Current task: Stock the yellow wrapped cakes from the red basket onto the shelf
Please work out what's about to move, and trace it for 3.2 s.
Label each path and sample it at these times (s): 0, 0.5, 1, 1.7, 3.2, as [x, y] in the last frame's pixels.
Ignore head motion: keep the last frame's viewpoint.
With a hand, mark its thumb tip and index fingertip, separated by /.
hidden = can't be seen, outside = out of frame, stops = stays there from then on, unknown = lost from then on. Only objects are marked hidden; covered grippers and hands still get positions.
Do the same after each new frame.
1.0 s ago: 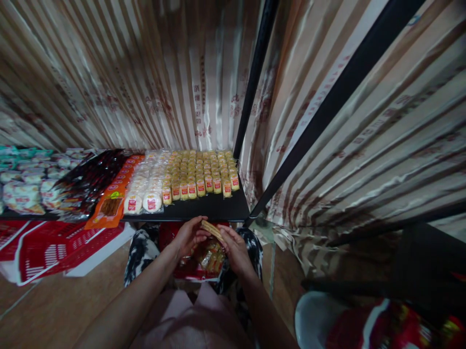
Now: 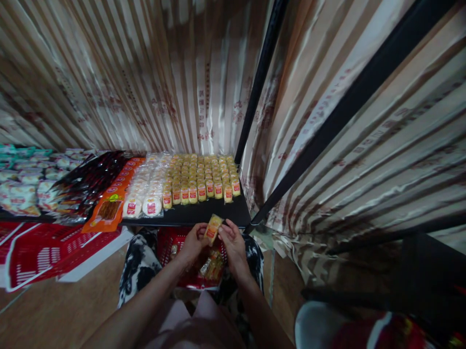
yellow wrapped cake with red label: [213, 230] [224, 217] [236, 197] [239, 193] [236, 190]
left hand: [213, 241]/[210, 229] [223, 220]/[223, 208] [233, 198]/[234, 192] [227, 203]/[232, 196] [229, 202]/[232, 199]
right hand: [221, 229]/[225, 221] [227, 219]/[229, 211] [235, 203]/[241, 194] [237, 194]/[243, 191] [238, 192]/[241, 186]

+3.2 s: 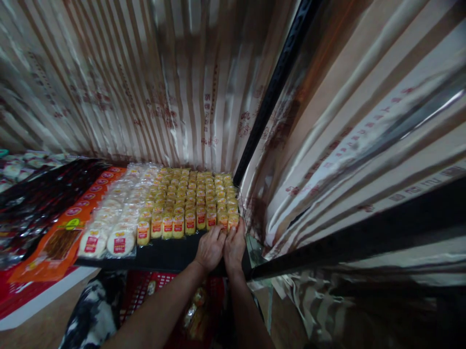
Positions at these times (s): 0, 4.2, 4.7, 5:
yellow wrapped cake with red label: hidden [167, 317] [171, 301] [177, 295]
left hand: [223, 238]/[226, 233] [168, 308]/[169, 311] [163, 320]/[169, 301] [166, 313]/[174, 288]
right hand: [235, 227]/[238, 216] [172, 312]/[173, 306] [176, 310]/[192, 280] [182, 311]/[193, 281]

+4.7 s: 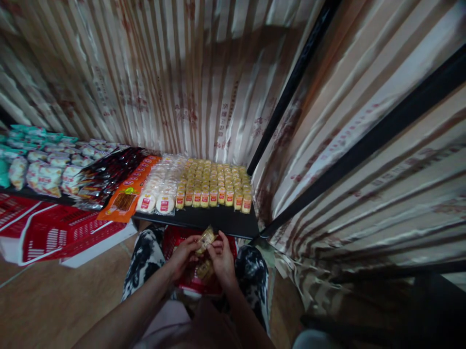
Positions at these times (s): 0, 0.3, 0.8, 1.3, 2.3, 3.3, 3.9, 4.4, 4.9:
yellow wrapped cake with red label: [205, 240] [210, 236] [216, 234] [221, 231] [230, 212] [224, 199] stops
left hand: [203, 246]/[204, 240] [203, 245]/[207, 232] [205, 245]/[216, 234] [210, 238]/[216, 224] [227, 212]/[230, 201] [220, 218]/[226, 209] [241, 241]/[234, 225] unknown
right hand: [209, 245]/[218, 233] [216, 242]/[220, 232] [227, 234]/[225, 230] [225, 236]/[225, 231] [233, 219]/[233, 215] [228, 207]/[226, 207] [226, 208]/[225, 199] [224, 208]/[221, 199] [208, 211]/[204, 203]

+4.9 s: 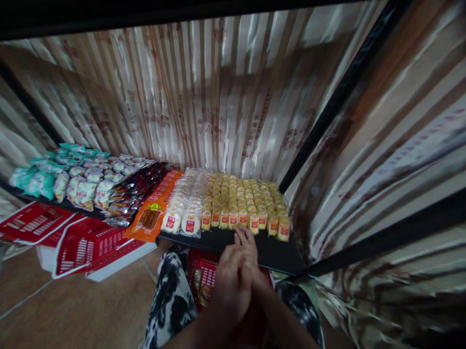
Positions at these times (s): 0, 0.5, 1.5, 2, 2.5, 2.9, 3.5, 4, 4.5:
left hand: [242, 263]/[251, 254] [221, 238]/[222, 223] [221, 234]/[223, 219] [222, 233]/[222, 219] [223, 234]/[223, 216] [231, 238]/[240, 227] [235, 230]/[242, 219] [236, 233]/[243, 221] [242, 232]/[246, 221]
right hand: [238, 237]/[233, 227] [231, 235]/[223, 222] [230, 233]/[224, 218] [230, 233]/[224, 218] [241, 239]/[234, 224] [254, 241]/[248, 224] [249, 237]/[244, 222] stops

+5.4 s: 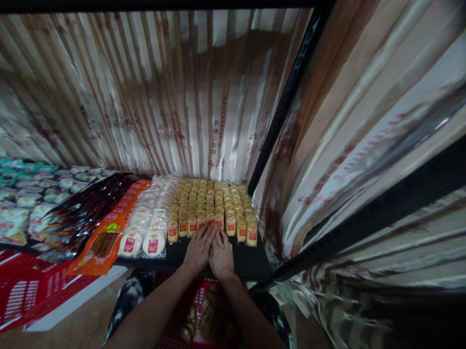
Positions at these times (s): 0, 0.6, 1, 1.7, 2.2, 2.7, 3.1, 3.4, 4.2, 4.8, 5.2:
left hand: [211, 244]/[216, 229] [213, 243]/[220, 229] [211, 243]/[219, 229] [211, 244]/[220, 230] [209, 246]/[218, 230] [208, 246]/[219, 231] [209, 246]/[218, 231] [209, 246]/[218, 231] [208, 246]/[218, 231] [205, 255]/[214, 243] [183, 255]/[183, 239]
right hand: [214, 246]/[213, 230] [213, 247]/[213, 231] [225, 245]/[227, 228] [223, 241]/[224, 224] [233, 248]/[236, 232] [233, 242]/[235, 228] [234, 244]/[233, 230] [242, 250]/[246, 235] [242, 246]/[245, 232] [242, 251]/[241, 237] [219, 255]/[215, 241]

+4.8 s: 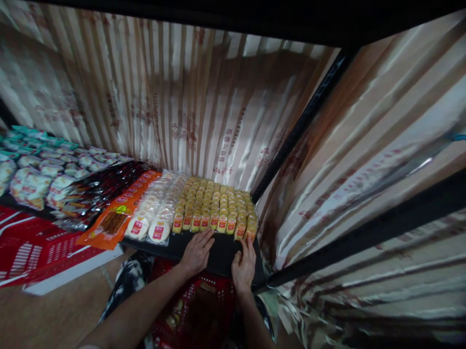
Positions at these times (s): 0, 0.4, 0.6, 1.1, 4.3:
left hand: [205, 249]/[215, 240] [185, 245]/[187, 231] [185, 245]/[185, 229] [188, 241]/[184, 225] [186, 298]/[188, 296]
right hand: [240, 252]/[241, 239] [218, 251]/[216, 238] [206, 245]/[205, 232] [202, 242]/[203, 229] [196, 309]/[193, 290]

